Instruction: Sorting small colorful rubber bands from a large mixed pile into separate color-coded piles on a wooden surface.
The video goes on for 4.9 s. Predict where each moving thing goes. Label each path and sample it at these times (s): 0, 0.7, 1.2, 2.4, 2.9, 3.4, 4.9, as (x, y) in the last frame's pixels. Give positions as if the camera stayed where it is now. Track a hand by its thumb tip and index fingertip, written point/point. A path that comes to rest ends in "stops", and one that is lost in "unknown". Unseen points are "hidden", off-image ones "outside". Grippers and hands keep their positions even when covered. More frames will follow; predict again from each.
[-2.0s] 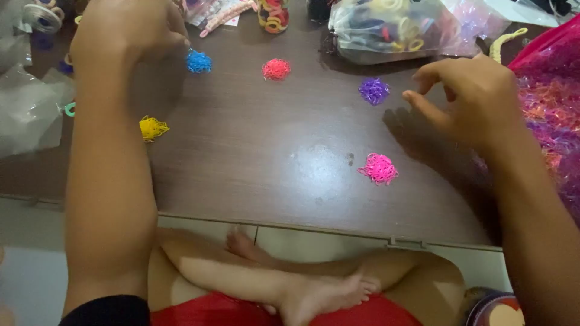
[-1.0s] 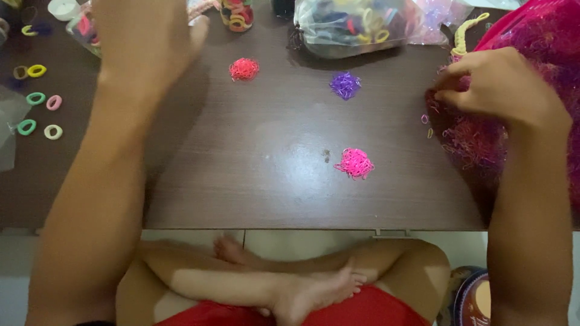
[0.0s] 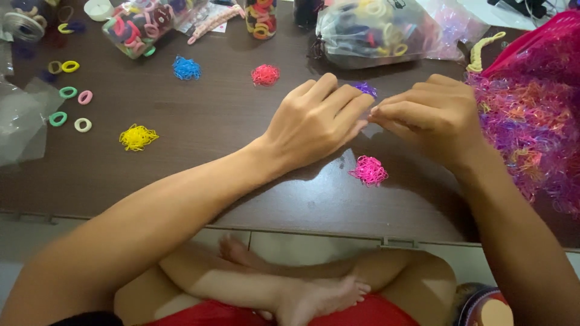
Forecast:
small red rubber band: (370, 113) (263, 42) (258, 65) hidden hidden hidden hidden
small purple rubber band: (435, 129) (435, 129) (435, 129) (435, 129) (435, 129) (435, 129) (372, 111)
left hand: (362, 110)/(365, 97) (257, 44)/(257, 32) (251, 58)/(249, 52) (279, 77)/(276, 62) stops
right hand: (375, 112)/(382, 113) (379, 114)/(391, 104) (380, 114)/(393, 105) (496, 102)/(461, 88) (466, 130)/(460, 117) (454, 130)/(462, 116) (388, 123)/(378, 112)

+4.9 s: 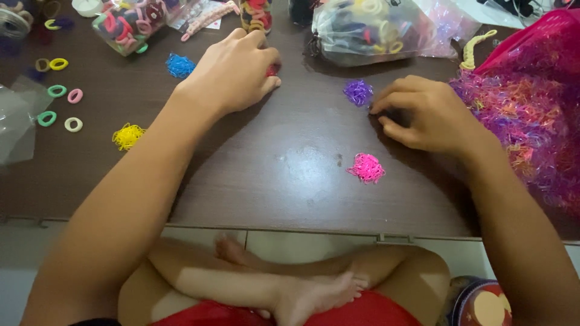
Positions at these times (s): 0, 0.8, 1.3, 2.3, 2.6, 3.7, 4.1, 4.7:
small blue rubber band: hidden hidden hidden hidden hidden hidden (473, 98) (427, 99)
left hand: (276, 78)/(274, 62) (276, 78)/(274, 62) (276, 77)/(273, 61) (352, 111)/(348, 110) (346, 113)/(343, 113) (340, 114)/(337, 116) (342, 113)/(337, 115) (338, 116)/(335, 117)
right hand: (385, 122)/(376, 111) (368, 109)/(383, 77) (362, 101)/(371, 69) (471, 34)/(467, 40) (484, 77)/(481, 70) (467, 106)/(490, 103) (479, 100)/(489, 97) (432, 104)/(438, 94)

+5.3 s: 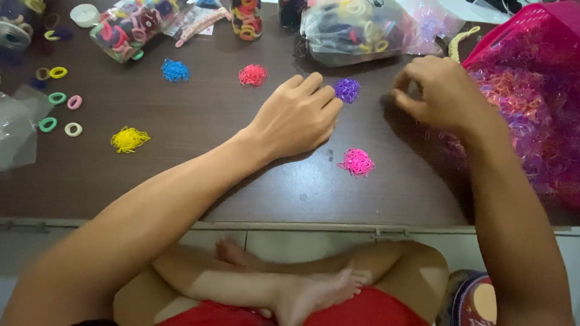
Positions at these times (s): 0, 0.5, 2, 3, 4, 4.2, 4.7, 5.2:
small pink rubber band: hidden hidden (410, 115) (376, 173) stops
small blue rubber band: (395, 91) hidden (409, 97) (409, 97) (409, 97) (409, 97) hidden hidden
small yellow rubber band: hidden hidden hidden (428, 103) (414, 90) (413, 91) (358, 93) (342, 105)
left hand: (332, 109)/(324, 110) (333, 113)/(325, 107) (334, 118)/(326, 110) (332, 114)/(325, 114) (334, 117)/(327, 110) (334, 116)/(326, 110) (341, 115)/(337, 88) (339, 103)/(329, 103)
right hand: (401, 96)/(402, 89) (390, 93)/(395, 89) (419, 122)/(416, 113) (440, 112)/(435, 97) (460, 94)/(445, 77) (417, 98)/(423, 92) (364, 91)/(366, 87) (346, 103)/(348, 104)

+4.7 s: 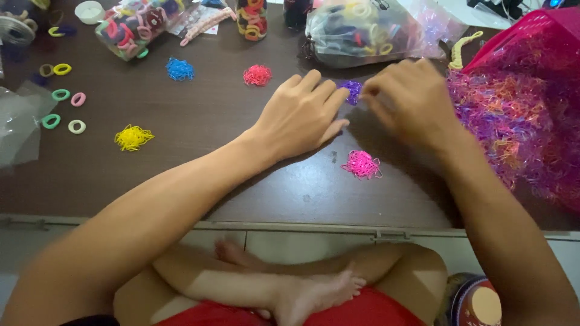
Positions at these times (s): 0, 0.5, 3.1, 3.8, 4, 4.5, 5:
small blue rubber band: hidden hidden (414, 99) (371, 101) (365, 110) (259, 89) (175, 72)
small yellow rubber band: (361, 96) (345, 107) hidden hidden hidden hidden hidden
left hand: (344, 117)/(340, 90) (342, 106)/(332, 105) (307, 309)/(308, 313) (348, 101)/(347, 86) (358, 111)/(360, 90) (255, 74)/(258, 66) (183, 55)/(162, 43)
right hand: (366, 94)/(369, 89) (349, 105)/(351, 107) (424, 103)/(429, 94) (381, 98)/(384, 95) (373, 102)/(378, 98) (383, 97)/(389, 84) (398, 93)/(403, 81)

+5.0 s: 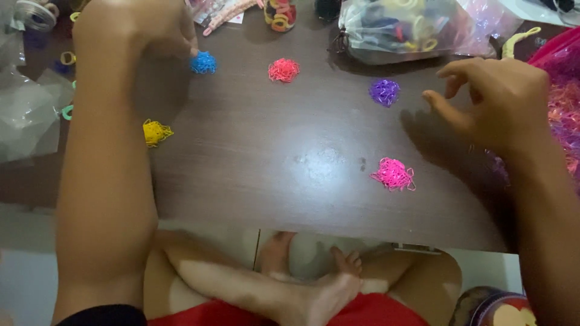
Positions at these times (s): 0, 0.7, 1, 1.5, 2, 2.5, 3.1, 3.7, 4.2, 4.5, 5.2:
small red rubber band: hidden hidden hidden hidden hidden (477, 104) (472, 112) (466, 115) (443, 97) (417, 98) (399, 112)
left hand: (204, 35)/(183, 20) (355, 93)/(350, 83) (357, 117)/(353, 112) (360, 117)/(355, 110) (360, 119)/(354, 112) (359, 118)/(353, 112) (358, 118)/(353, 113) (359, 120)/(354, 114) (358, 119)/(356, 109) (370, 114)/(375, 94) (393, 107)/(387, 102)
right hand: (437, 87)/(446, 75) (500, 89)/(493, 82) (517, 92)/(512, 82) (474, 118)/(464, 108) (489, 112)/(485, 102) (482, 111)/(495, 102) (480, 121)/(484, 105) (482, 122)/(479, 105) (453, 104)/(454, 92) (428, 103)/(427, 100) (408, 115)/(411, 106)

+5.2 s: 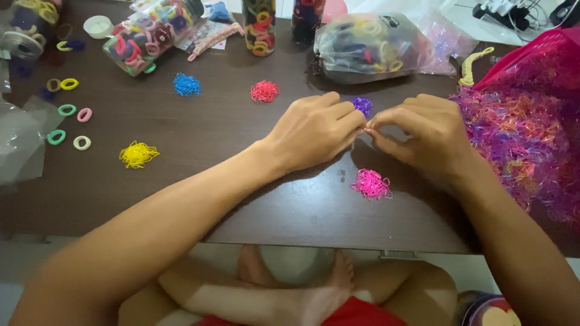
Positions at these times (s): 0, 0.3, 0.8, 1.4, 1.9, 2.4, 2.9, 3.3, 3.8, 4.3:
small red rubber band: (366, 129) (282, 74) (260, 80) hidden hidden hidden hidden hidden hidden hidden
small purple rubber band: hidden hidden hidden hidden hidden hidden hidden hidden (463, 107) (440, 141)
left hand: (360, 125)/(354, 120) (273, 70)/(271, 70) (241, 79)/(252, 81) (287, 94)/(273, 75) (287, 86)/(280, 64) (295, 87)/(292, 70) (298, 92)/(294, 76) (299, 94)/(297, 77) (298, 96)/(294, 79) (298, 97)/(294, 82)
right hand: (376, 131)/(376, 123) (388, 119)/(390, 111) (393, 117)/(391, 107) (419, 98)/(414, 96) (451, 105)/(455, 92) (476, 93)/(465, 80) (471, 91)/(465, 81) (485, 102)/(480, 91) (477, 108)/(473, 103) (451, 149)/(446, 135)

